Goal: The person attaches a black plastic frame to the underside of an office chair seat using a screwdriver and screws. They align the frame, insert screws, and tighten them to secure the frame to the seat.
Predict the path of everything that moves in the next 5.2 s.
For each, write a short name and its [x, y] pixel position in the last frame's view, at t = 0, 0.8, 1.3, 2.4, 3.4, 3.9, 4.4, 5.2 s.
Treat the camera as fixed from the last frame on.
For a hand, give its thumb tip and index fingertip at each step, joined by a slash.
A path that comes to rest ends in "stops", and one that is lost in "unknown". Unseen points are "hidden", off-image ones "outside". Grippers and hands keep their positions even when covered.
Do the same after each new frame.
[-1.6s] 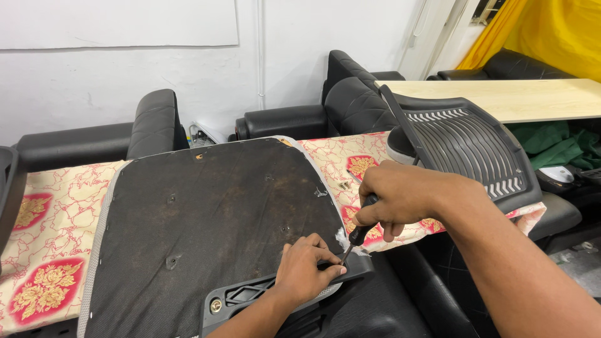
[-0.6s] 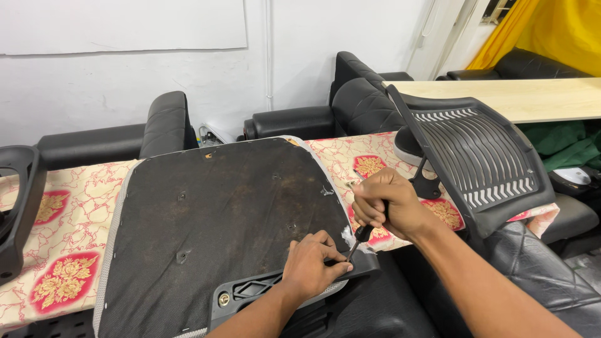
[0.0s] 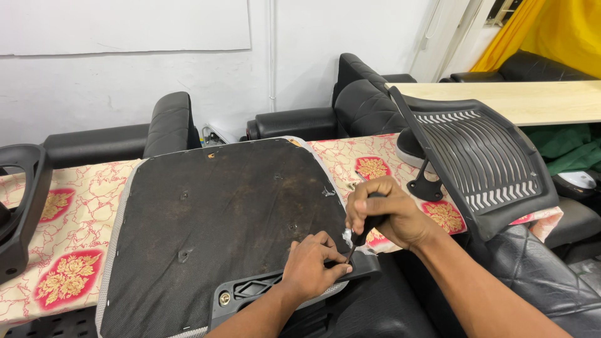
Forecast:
black chair seat with grey edging and attached armrest: [225, 237] [225, 237] [225, 237] [225, 237] [225, 237] [225, 237] [231, 229] [226, 220]
black-handled screwdriver: [361, 235] [357, 239] [362, 240] [375, 243] [354, 248] [386, 238] [397, 260] [390, 262]
left hand: [351, 271]/[346, 266] [351, 272]/[345, 269] [349, 272]/[344, 265] [347, 290]/[343, 265] [350, 285]/[341, 265] [344, 274]/[341, 261] [158, 242]/[112, 243] [130, 231]/[105, 265]
right hand: [359, 201]/[364, 216] [339, 206]/[367, 226] [355, 192]/[365, 214] [385, 200]/[390, 219] [341, 204]/[361, 232] [343, 200]/[357, 216] [352, 233]/[357, 244] [343, 228]/[353, 233]

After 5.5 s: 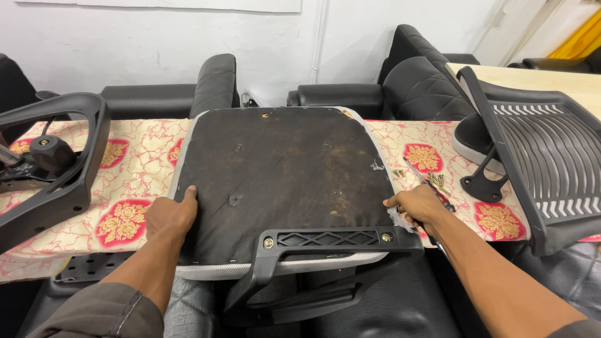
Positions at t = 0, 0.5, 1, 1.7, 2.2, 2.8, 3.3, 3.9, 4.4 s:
black-handled screwdriver: [438, 244] [424, 205] [414, 201] [412, 208] [414, 209] [409, 211] stops
left hand: [193, 189]/[170, 209] [342, 201]/[339, 188] [385, 233]/[382, 231] [384, 237]/[385, 236] stops
right hand: [387, 202]/[400, 210] [395, 156]/[408, 175] [425, 153]/[441, 178] [418, 156]/[430, 183] [427, 157]/[435, 185] [420, 156]/[417, 179] [416, 182]/[416, 195] [411, 176]/[423, 200] [410, 166]/[412, 187]

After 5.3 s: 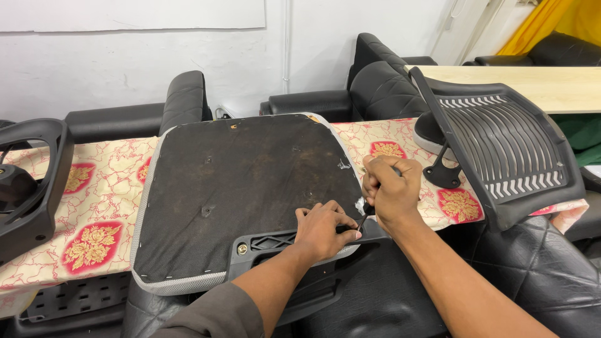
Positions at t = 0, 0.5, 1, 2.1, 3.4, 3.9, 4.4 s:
black-handled screwdriver: [369, 208] [369, 188] [376, 194] [367, 196] stops
right hand: [368, 160]/[376, 185] [364, 184]/[364, 171] [378, 182]/[392, 175] [364, 179]/[388, 177] [367, 178]/[381, 172] [363, 171]/[383, 167] [361, 172]/[388, 172]

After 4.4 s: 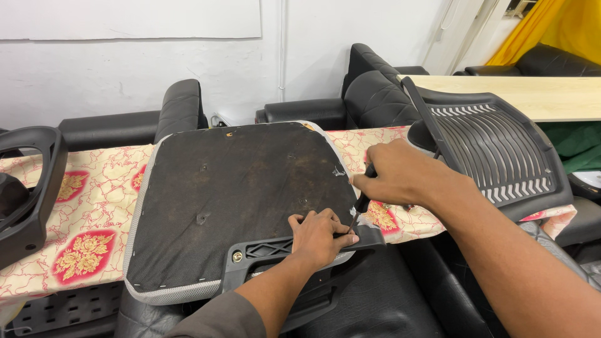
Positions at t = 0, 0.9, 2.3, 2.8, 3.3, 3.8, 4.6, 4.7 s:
black-handled screwdriver: [363, 201] [363, 203] [366, 198] [364, 195] [368, 194] [393, 163] [373, 216] [372, 214]
left hand: [358, 240]/[352, 237] [358, 240]/[351, 238] [358, 239]/[351, 236] [358, 240]/[351, 237] [356, 240]/[351, 237] [352, 240]/[344, 239] [340, 245]/[327, 233] [326, 244]/[315, 235]
right hand: [358, 180]/[384, 179] [361, 183]/[380, 178] [365, 174]/[391, 179] [356, 172]/[392, 182] [364, 170]/[391, 174] [421, 153]/[420, 166] [376, 228]/[384, 222] [375, 225]/[382, 220]

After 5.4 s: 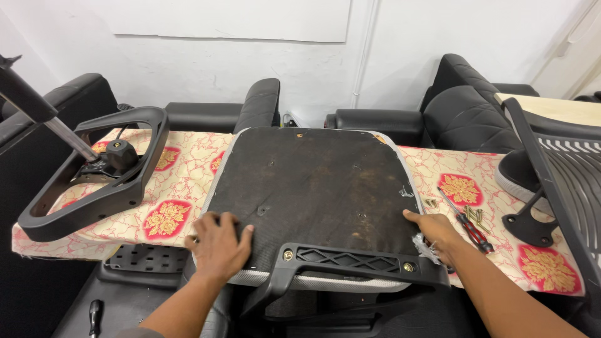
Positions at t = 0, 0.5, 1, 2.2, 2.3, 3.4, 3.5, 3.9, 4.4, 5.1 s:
black chair seat with grey edging and attached armrest: [310, 207] [309, 206] [310, 204] [345, 138] [344, 135] [361, 162] [358, 160] [367, 157] [364, 163] [377, 150]
left hand: [251, 229]/[232, 222] [223, 228]/[201, 251] [195, 237]/[199, 254] [223, 101]/[227, 115] [227, 93]/[223, 111] [327, 166]/[320, 176] [324, 168]/[319, 176] [326, 171]/[318, 178] [321, 173]/[308, 176] [268, 135]/[279, 134]
right hand: [405, 213]/[405, 228] [396, 200]/[399, 211] [407, 193]/[392, 198] [462, 183]/[448, 170] [455, 185]/[442, 170] [416, 205]/[395, 200] [432, 204]/[403, 212] [460, 181]/[468, 191] [427, 176]/[435, 183] [465, 142]/[450, 150]

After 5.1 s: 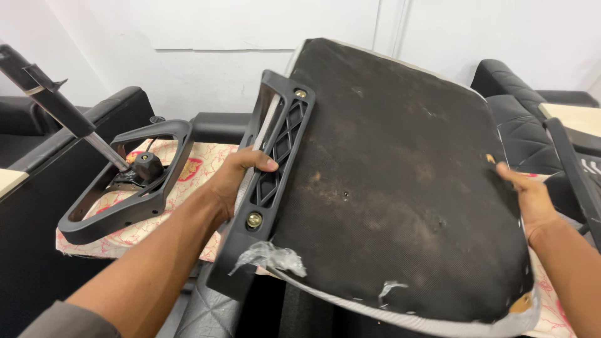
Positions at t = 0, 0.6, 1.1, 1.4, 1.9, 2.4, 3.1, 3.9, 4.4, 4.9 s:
black chair seat with grey edging and attached armrest: [390, 183] [371, 203] [361, 221] [363, 228] [354, 230] [352, 233] [361, 228] [316, 216] [309, 219] [312, 223]
left hand: [267, 167]/[282, 162] [300, 127]/[296, 139] [317, 154]/[293, 139] [322, 162]/[304, 111] [300, 235]/[259, 198] [301, 235]/[262, 204] [298, 236]/[240, 200] [252, 193]/[222, 154] [254, 192]/[226, 154] [278, 209]/[254, 179]
right hand: [500, 168]/[482, 175] [482, 242]/[470, 238] [457, 269]/[452, 269] [448, 284]/[442, 282] [430, 291]/[435, 302] [464, 237]/[496, 241] [442, 185]/[465, 175] [427, 195]/[433, 202] [419, 222]/[433, 220] [396, 232]/[424, 202]

